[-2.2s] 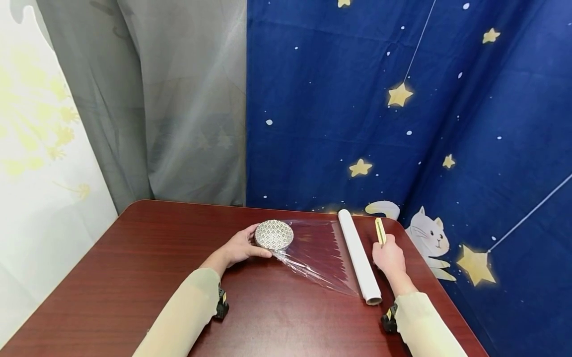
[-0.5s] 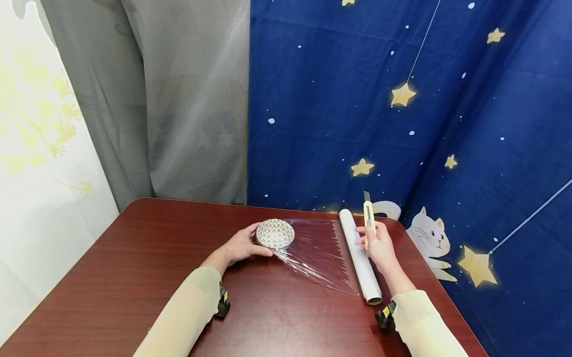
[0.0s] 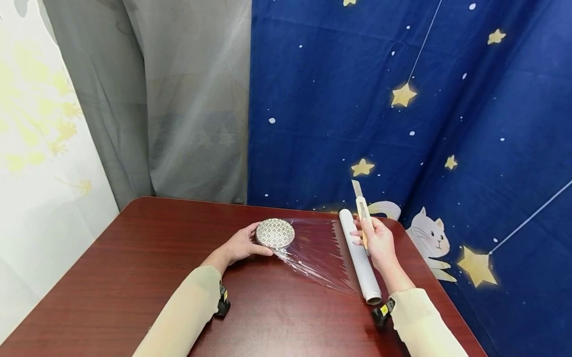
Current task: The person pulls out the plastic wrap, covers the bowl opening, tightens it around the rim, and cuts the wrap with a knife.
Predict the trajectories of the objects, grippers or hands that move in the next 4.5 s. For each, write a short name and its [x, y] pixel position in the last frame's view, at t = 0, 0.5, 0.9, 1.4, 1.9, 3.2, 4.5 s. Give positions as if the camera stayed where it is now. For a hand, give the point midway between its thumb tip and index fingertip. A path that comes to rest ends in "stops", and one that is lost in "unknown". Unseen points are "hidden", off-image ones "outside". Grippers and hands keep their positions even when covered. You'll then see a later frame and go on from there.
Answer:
yellow utility knife: [366, 221] [364, 220] [370, 218] [366, 223] [365, 225] [343, 224] [340, 229]
left hand: [264, 237] [264, 237] [264, 238] [263, 239] [264, 216] [314, 219] [313, 222]
right hand: [357, 218] [357, 217] [361, 214] [358, 217] [356, 219] [341, 235] [336, 238]

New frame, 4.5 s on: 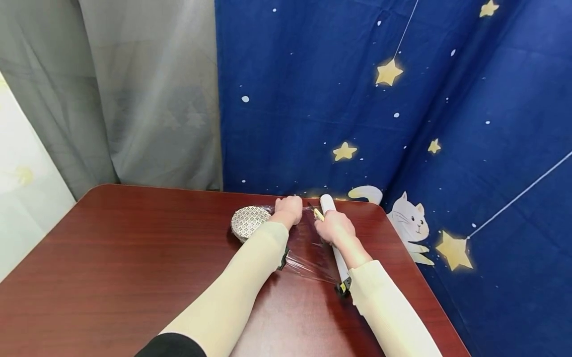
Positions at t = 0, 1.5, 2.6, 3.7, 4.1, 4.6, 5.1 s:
yellow utility knife: [321, 218] [312, 219] [317, 224] [328, 252] [335, 267] [345, 274] [351, 258]
left hand: [293, 210] [297, 216] [299, 211] [299, 201] [299, 200] stops
right hand: [317, 228] [309, 232] [314, 238] [328, 261] [334, 276] [344, 284] [343, 264]

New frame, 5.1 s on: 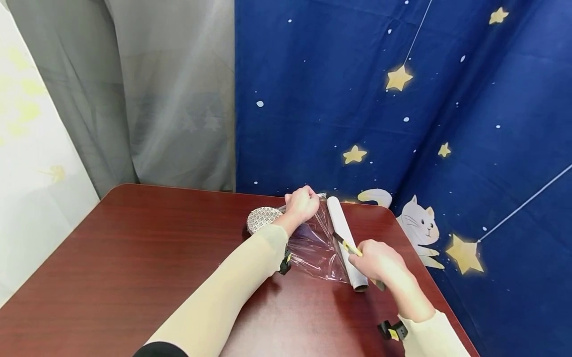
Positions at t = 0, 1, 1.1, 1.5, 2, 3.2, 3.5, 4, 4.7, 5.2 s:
yellow utility knife: [362, 258] [371, 287] [372, 289] [374, 297] [376, 302] [361, 257] [360, 248] [359, 230] [360, 201] [359, 202]
clear plastic wrap sheet: [312, 244] [311, 240] [309, 240] [309, 240] [308, 234] [300, 229] stops
left hand: [309, 197] [305, 191] [305, 191] [304, 189] [298, 183] [285, 183] [269, 184] [253, 207] [254, 228] [254, 228]
right hand: [354, 263] [364, 294] [366, 296] [367, 302] [368, 308] [355, 261] [352, 248] [352, 229] [352, 197] [352, 196]

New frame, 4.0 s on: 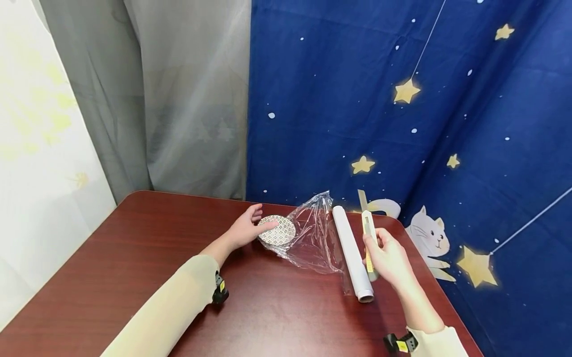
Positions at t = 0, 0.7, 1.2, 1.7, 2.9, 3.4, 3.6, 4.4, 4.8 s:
yellow utility knife: [369, 238] [370, 209] [369, 209] [371, 213] [369, 218] [379, 222] [381, 234] [382, 242] [383, 247]
left hand: [263, 214] [264, 235] stops
right hand: [361, 237] [361, 205] [362, 204] [363, 211] [360, 217] [374, 222] [378, 234] [366, 214] [296, 210]

